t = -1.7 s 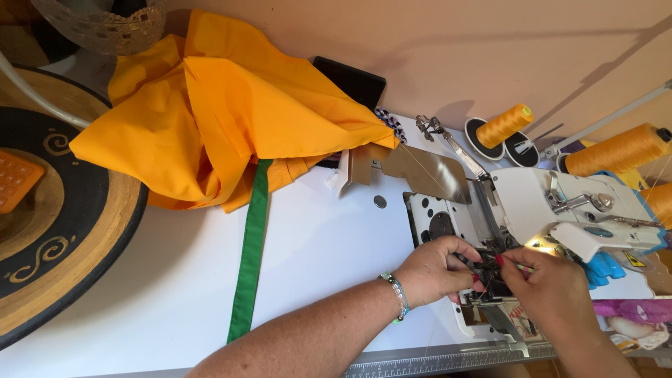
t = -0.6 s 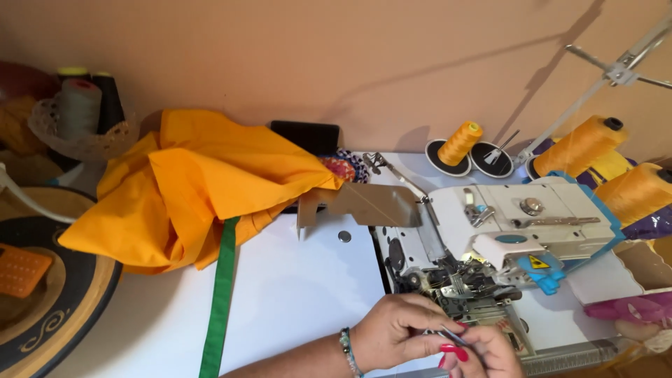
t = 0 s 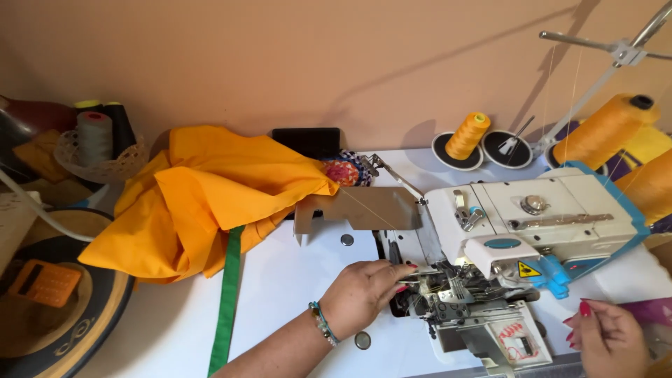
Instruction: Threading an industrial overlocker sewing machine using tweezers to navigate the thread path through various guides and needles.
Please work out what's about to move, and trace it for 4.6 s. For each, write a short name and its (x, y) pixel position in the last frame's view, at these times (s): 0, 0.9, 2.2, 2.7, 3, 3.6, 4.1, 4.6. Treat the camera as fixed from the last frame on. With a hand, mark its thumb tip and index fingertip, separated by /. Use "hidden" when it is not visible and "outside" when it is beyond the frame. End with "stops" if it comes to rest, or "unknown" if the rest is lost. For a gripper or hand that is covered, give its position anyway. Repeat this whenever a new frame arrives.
metal tweezers: (418, 273) (434, 271) (435, 272) (434, 271) (434, 272) (432, 270) (417, 253) (419, 258)
yellow thread strand: (412, 328) (408, 336) (405, 337) (404, 338) (404, 339) (401, 339) (398, 331) (392, 338)
left hand: (403, 285)/(414, 266) (423, 274)/(422, 280) (415, 273)/(421, 281) (411, 272)/(417, 284) (414, 272)/(418, 284) (418, 273)/(419, 281) (408, 256)/(409, 257) (409, 261)/(410, 265)
right hand: (584, 306)/(586, 303) (555, 310)/(561, 300) (550, 308)/(555, 302) (551, 310)/(556, 302) (551, 311)/(555, 302) (551, 310)/(556, 303) (553, 310)/(558, 301) (526, 335)/(521, 322)

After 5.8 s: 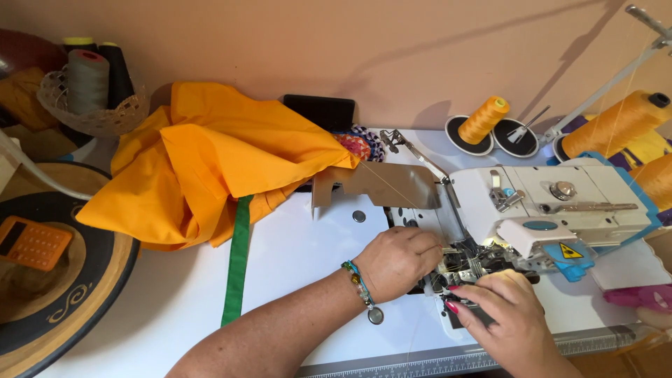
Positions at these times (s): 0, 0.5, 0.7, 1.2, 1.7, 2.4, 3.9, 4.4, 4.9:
metal tweezers: (448, 250) (442, 230) (441, 223) (439, 225) (433, 207) (394, 160) (396, 253) (379, 259) (374, 290)
yellow thread strand: (416, 325) (420, 322) (421, 319) (421, 323) (447, 229) (428, 206) (417, 263) (418, 264) (412, 274)
left hand: (430, 254)/(434, 256) (427, 232)/(435, 233) (426, 226)/(435, 227) (426, 226)/(433, 226) (417, 208)/(424, 210) (385, 163)/(387, 165) (399, 265)/(395, 263) (401, 274)/(398, 275) (395, 292)/(393, 297)
right hand: (455, 305)/(455, 287) (525, 313)/(525, 306) (525, 313)/(524, 307) (445, 308)/(443, 265) (502, 303)/(508, 272) (545, 295)/(545, 285) (540, 291)/(535, 291) (536, 297)/(533, 289) (539, 297)/(534, 293)

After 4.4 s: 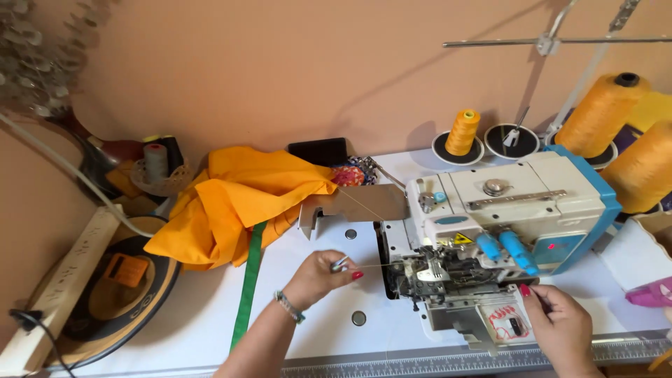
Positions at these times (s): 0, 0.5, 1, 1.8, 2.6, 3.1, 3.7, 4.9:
metal tweezers: (340, 264) (347, 292) (344, 294) (341, 295) (348, 298) (352, 295) stops
yellow thread strand: (376, 266) (384, 278) (378, 280) (373, 283) (381, 283) stops
left hand: (360, 275)/(358, 276) (368, 294)/(366, 299) (366, 296)/(362, 302) (359, 297)/(356, 305) (368, 299)/(368, 305) (369, 295)/(369, 302) stops
right hand: (530, 298)/(529, 291) (532, 298)/(529, 295) (533, 297)/(532, 294) (527, 291)/(529, 293) (540, 304)/(536, 297) (546, 312)/(537, 309) (602, 238)/(592, 220) (594, 220)/(574, 212)

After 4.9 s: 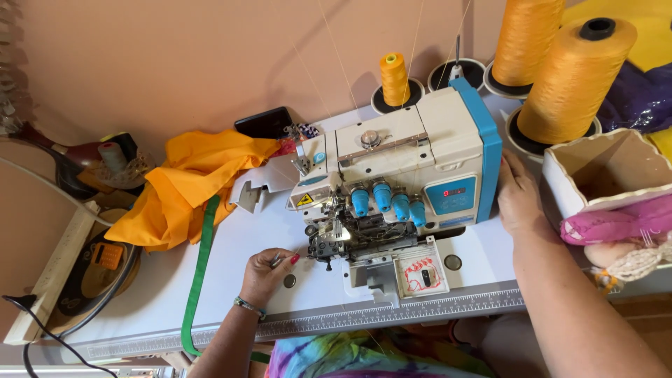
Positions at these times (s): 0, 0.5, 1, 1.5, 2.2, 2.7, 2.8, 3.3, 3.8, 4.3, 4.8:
right hand: (501, 155)/(489, 149) (499, 164)/(491, 148) (493, 157)/(497, 138) (488, 159)/(490, 146) (489, 159)/(493, 145) (493, 156)/(491, 146) stops

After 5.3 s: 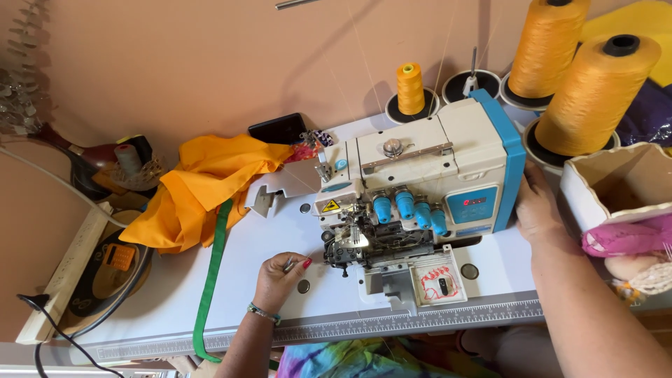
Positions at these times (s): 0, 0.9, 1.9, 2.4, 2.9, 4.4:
metal tweezers: (289, 266) (289, 263) (283, 263) (290, 292) (299, 325) (335, 286)
yellow thread strand: (316, 253) (316, 250) (332, 248) (381, 249) (337, 280) (359, 256)
left hand: (308, 262)/(308, 266) (307, 261)/(308, 263) (301, 257)/(304, 253) (357, 260)/(364, 266) (311, 313)/(307, 324) (350, 285)/(352, 248)
right hand: (511, 165)/(508, 159) (377, 246)/(376, 232) (377, 250)/(376, 257) (380, 258)/(386, 257) (368, 242)/(368, 229) (371, 267)/(364, 265)

